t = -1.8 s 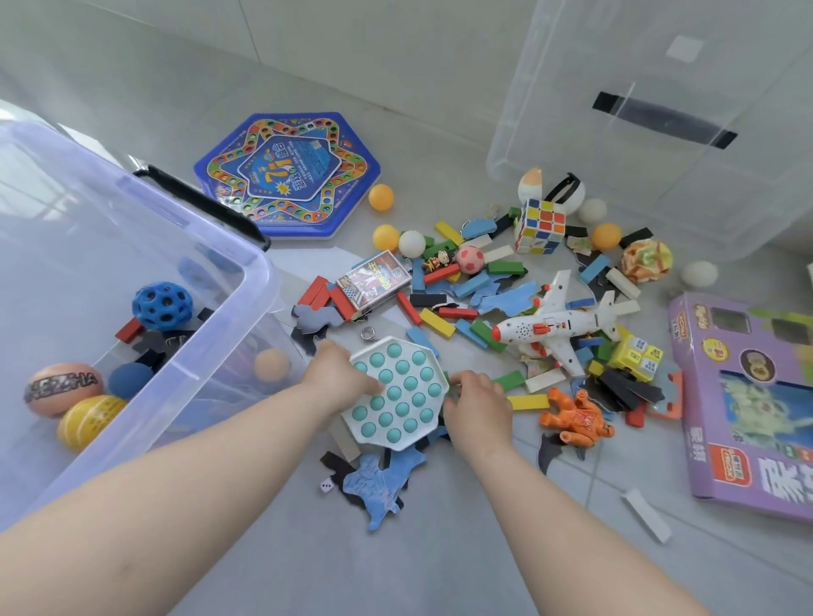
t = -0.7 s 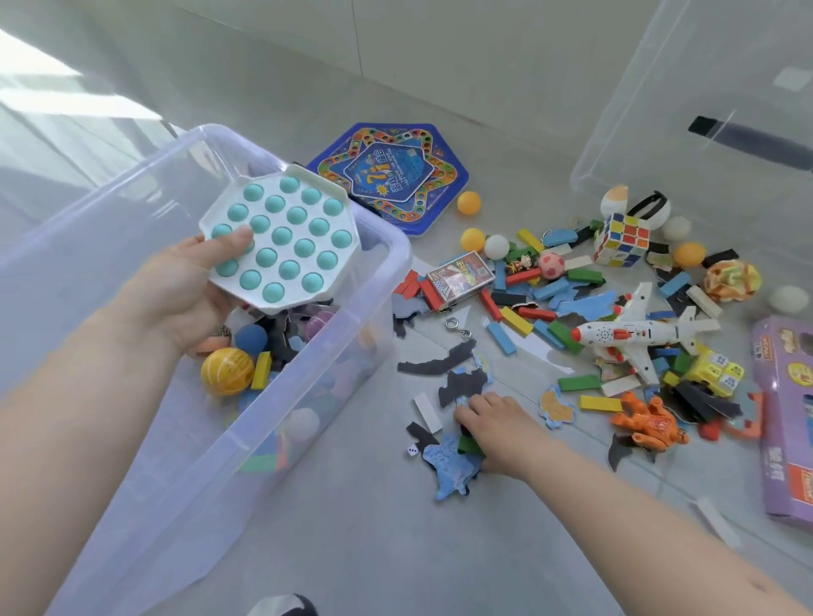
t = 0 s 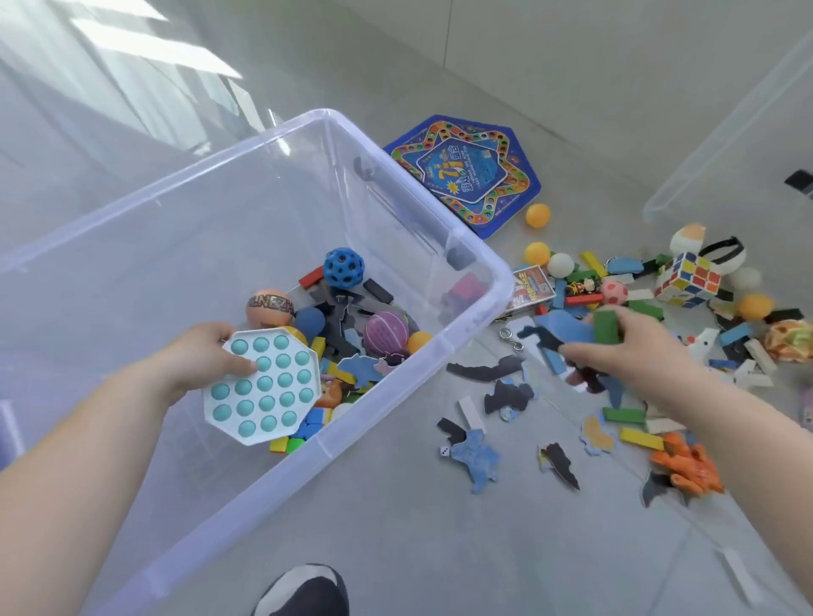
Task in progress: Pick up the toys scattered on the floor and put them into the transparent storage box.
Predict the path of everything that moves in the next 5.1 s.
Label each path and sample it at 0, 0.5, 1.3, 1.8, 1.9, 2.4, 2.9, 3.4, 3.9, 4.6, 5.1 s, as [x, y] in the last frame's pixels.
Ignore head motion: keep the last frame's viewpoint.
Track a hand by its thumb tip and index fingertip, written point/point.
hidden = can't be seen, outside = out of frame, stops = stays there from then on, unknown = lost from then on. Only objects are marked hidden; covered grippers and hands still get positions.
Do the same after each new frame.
white and teal pop-it toy: [263, 385] [221, 397] [244, 425] stops
green block with puzzle pieces: [582, 340] [292, 334] [330, 394] [330, 394] [330, 394] [330, 394] [330, 394] [330, 394] [330, 394] hidden hidden
bunch of puzzle pieces with white and black blocks: [473, 451] [473, 451] [473, 451] [452, 432] [452, 428] [518, 432] [530, 453] [531, 455] [490, 229] hidden hidden
small white die: [445, 451] [445, 451] [445, 451] [445, 451] [445, 451] [475, 439] [517, 424] [577, 401] hidden hidden hidden
bunch of black and blue puzzle pieces: [500, 385] [500, 385] [500, 385] [500, 385] [500, 385] [500, 385] [500, 385] [500, 385] [500, 385] [500, 385] [466, 374]
left hand: [251, 367]/[250, 356] [197, 366]/[211, 351] [205, 352]/[223, 338] [522, 361]/[536, 299] [501, 361]/[509, 318] [494, 452]/[511, 440] [460, 440]/[468, 429] [628, 414]/[654, 397] [281, 326]/[282, 316] [530, 318]/[518, 331] [559, 393]/[553, 343]
right hand: [550, 344]/[568, 333] [286, 356]/[304, 339] [490, 347]/[496, 301] [457, 438]/[473, 388] [459, 438]/[475, 396] [532, 433]/[540, 446] [554, 457]/[554, 436] [540, 455]/[548, 446] [447, 198]/[471, 199] [622, 333]/[605, 323] [658, 468]/[694, 424]

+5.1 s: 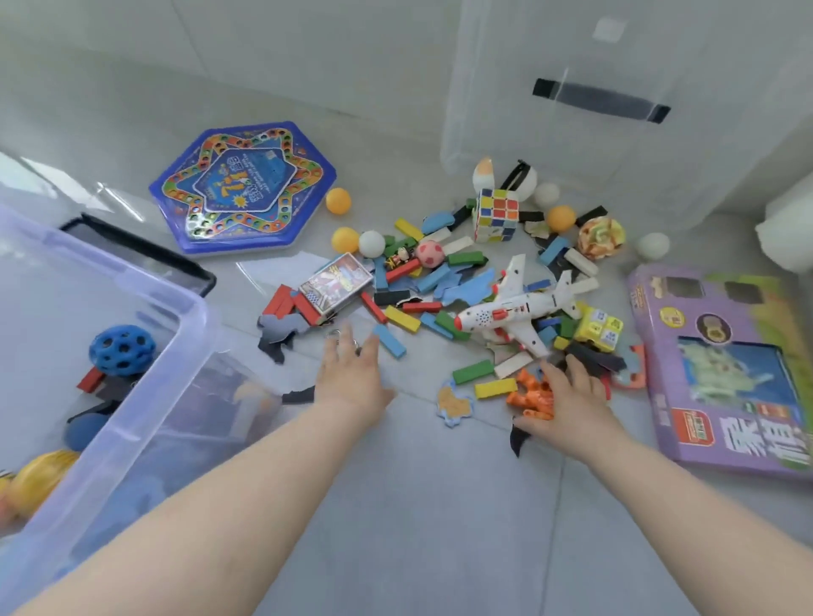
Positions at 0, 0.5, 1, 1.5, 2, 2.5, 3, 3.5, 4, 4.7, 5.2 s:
bunch of black and blue puzzle pieces: [302, 395] [355, 379] [353, 398] [379, 417] [377, 355] outside [81, 452] [81, 452] hidden hidden hidden
orange toy tiger: [533, 395] [518, 399] [549, 395] [512, 415] [534, 430] [431, 315] [166, 418] [189, 446] stops
white and black blocks: [612, 484] [612, 484] [612, 484] [612, 484] [612, 484] [612, 484] [612, 484] [612, 484] [612, 484] [588, 381] [563, 374]
left hand: [392, 378]/[376, 327] [374, 396]/[339, 355] [379, 380]/[354, 385] [393, 424]/[377, 410] [397, 357]/[368, 356] outside [15, 410]/[5, 390] [115, 283]/[74, 281] [465, 417]/[467, 379] [450, 418]/[428, 383] [500, 391]/[472, 384]
right hand: [510, 413]/[535, 353] [509, 407]/[516, 375] [516, 403]/[545, 385] [482, 428]/[500, 369] [509, 410]/[519, 397] [361, 279]/[351, 266] [4, 396]/[24, 354] [424, 325]/[405, 294] [617, 428]/[632, 388] [589, 386]/[598, 375] [555, 379]/[570, 366]

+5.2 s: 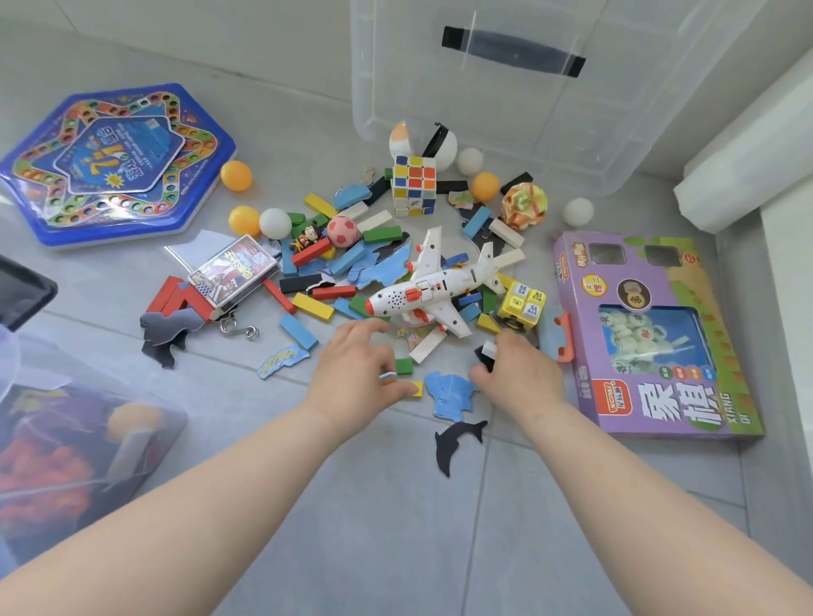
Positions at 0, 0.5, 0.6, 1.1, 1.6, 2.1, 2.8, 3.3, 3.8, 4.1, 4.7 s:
green and yellow blocks with a puzzle piece: [404, 377] [407, 395] [409, 405] [368, 358] outside outside hidden hidden hidden hidden hidden
white and black blocks: [488, 353] [504, 334] [497, 336] [435, 270] outside hidden hidden hidden hidden hidden hidden
blue and white blocks with a puzzle piece: [290, 348] [290, 348] [290, 348] hidden hidden hidden hidden [295, 346] [305, 347] [322, 364] [304, 373]
black and blue animal puzzle pieces with red block: [453, 417] [453, 417] [453, 417] [453, 417] [453, 417] [453, 417] [453, 417] [433, 422] [422, 438] [426, 411] [420, 411]
left hand: [416, 378]/[388, 373] [411, 396]/[398, 379] [401, 398]/[392, 386] [366, 370]/[298, 373] outside outside [301, 330]/[301, 333] [288, 358]/[272, 328] [305, 358]/[302, 360] [321, 353]/[319, 352] [305, 375]/[300, 362]
right hand: [480, 358]/[497, 344] [528, 334]/[522, 311] [520, 342]/[513, 321] [420, 277]/[435, 268] outside outside [470, 398]/[475, 372] [443, 434]/[462, 432] [426, 435]/[415, 425] [434, 395]/[429, 381] [419, 403]/[430, 365]

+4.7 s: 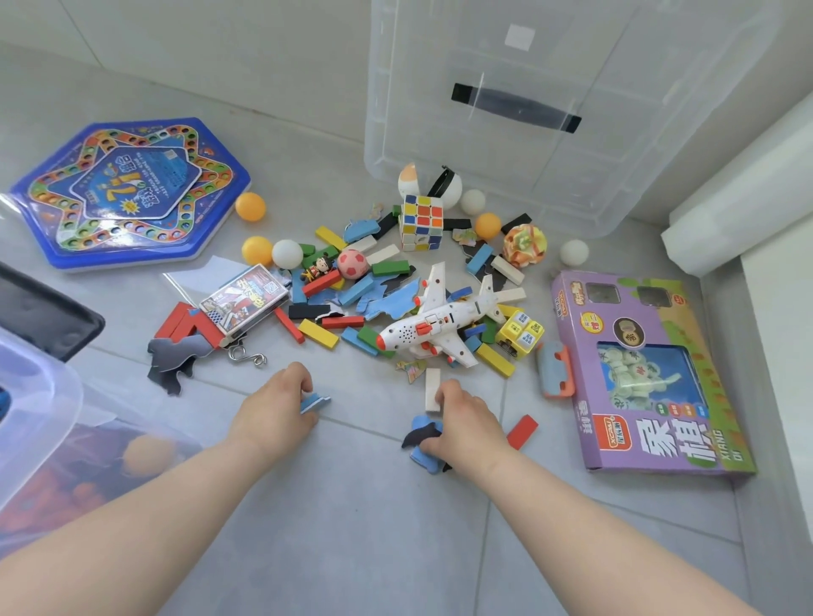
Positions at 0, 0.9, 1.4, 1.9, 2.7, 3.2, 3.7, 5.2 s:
blue and white blocks with a puzzle piece: [313, 403] [435, 388] [429, 401] [397, 359] [158, 273] outside hidden hidden
black and blue animal puzzle pieces with red block: [426, 443] [503, 455] [495, 440] [514, 373] [457, 293] outside [110, 468] [110, 468]
yellow puzzle cube: [521, 333] [521, 333] [521, 333] [521, 331] [460, 244] outside [79, 445] [79, 445]
blue toy with orange handle: [555, 370] [555, 370] [555, 370] [555, 370] [555, 370] [555, 370] [555, 370] [525, 366]
left hand: [313, 405]/[309, 392] [442, 403]/[429, 365] [427, 403]/[416, 402] [404, 361]/[393, 366] [200, 294]/[150, 312] outside outside [409, 334]/[400, 280]
right hand: [425, 436]/[436, 397] [505, 442]/[496, 434] [499, 443]/[496, 419] [505, 369]/[507, 358] [428, 298]/[412, 283] outside outside [519, 377]/[536, 364]

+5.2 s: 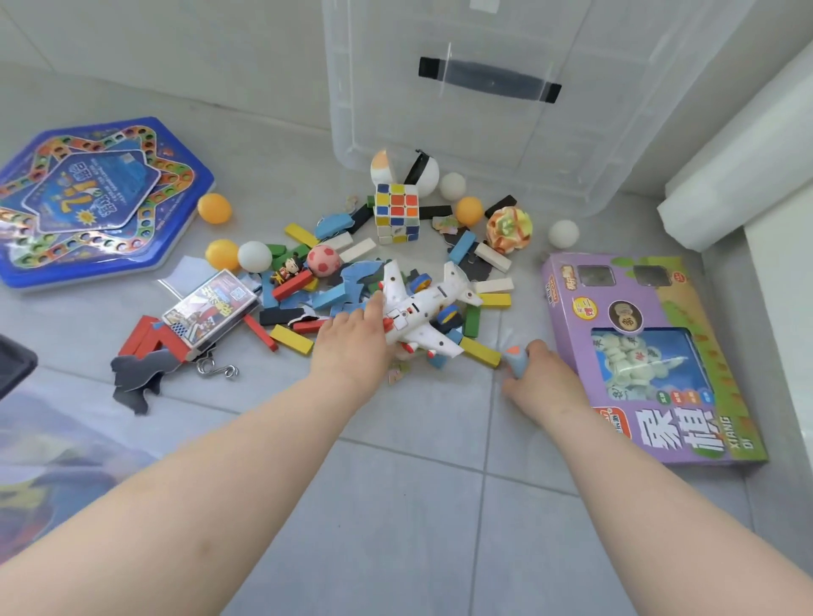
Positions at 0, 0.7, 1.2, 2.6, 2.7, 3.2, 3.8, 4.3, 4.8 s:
white toy airplane: [417, 311] outside outside outside outside outside stops
blue toy with orange handle: [516, 359] [265, 263] [356, 369] [347, 369] [340, 375] hidden outside outside outside
small green toy: hidden hidden hidden [371, 329] [366, 335] outside outside stops
transparent storage box: [44, 464] [44, 464] [44, 464] [44, 464] [44, 464] [44, 464] [183, 498] [57, 568] outside
left hand: [387, 334]/[374, 277] outside outside outside outside outside outside outside outside
right hand: [508, 372]/[526, 356] [259, 290]/[257, 253] [336, 374]/[363, 348] [326, 372]/[343, 373] [321, 378]/[335, 381] unknown

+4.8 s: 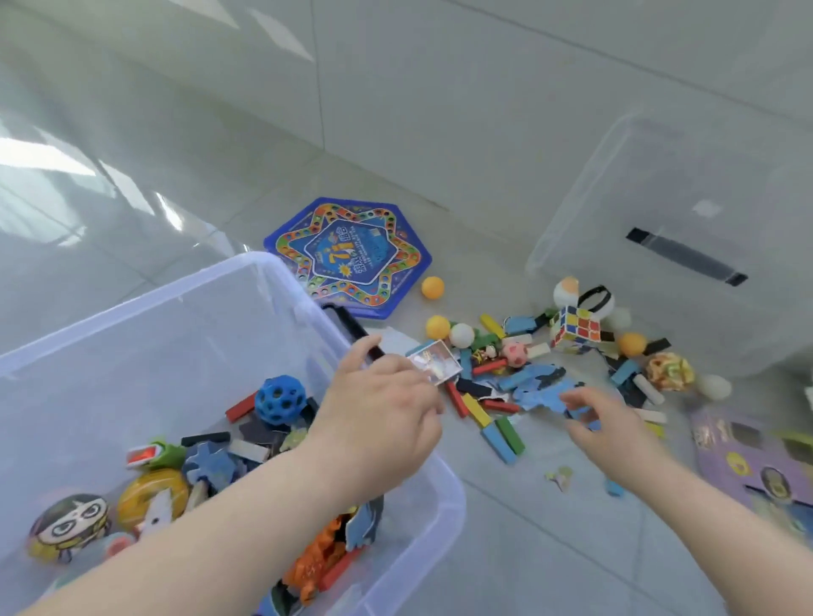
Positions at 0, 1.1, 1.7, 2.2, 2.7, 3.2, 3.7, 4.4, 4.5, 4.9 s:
bunch of red, green and blue blocks: [498, 434] [504, 448] [491, 461] [509, 469] [521, 482] [540, 475] [620, 370] [188, 479] [203, 476] hidden
bunch of blue puzzle pieces: [544, 391] [550, 420] [523, 389] [563, 400] [604, 422] [601, 420] [635, 390] [291, 397] [317, 454] hidden
left hand: [425, 406]/[427, 426] [504, 419]/[482, 389] [462, 449]/[463, 420] [507, 467]/[504, 446] [519, 476]/[521, 472] [524, 468]/[539, 475] [621, 390]/[630, 386] [184, 481]/[191, 460] [198, 470]/[201, 431] [415, 386]/[400, 400]
right hand: [564, 419]/[550, 395] [534, 437]/[549, 432] [523, 398]/[531, 375] [562, 407]/[593, 412] [605, 441]/[617, 422] [604, 439]/[613, 427] [604, 386]/[615, 375] [281, 395]/[256, 336] [296, 387]/[268, 350] [565, 403]/[545, 389]

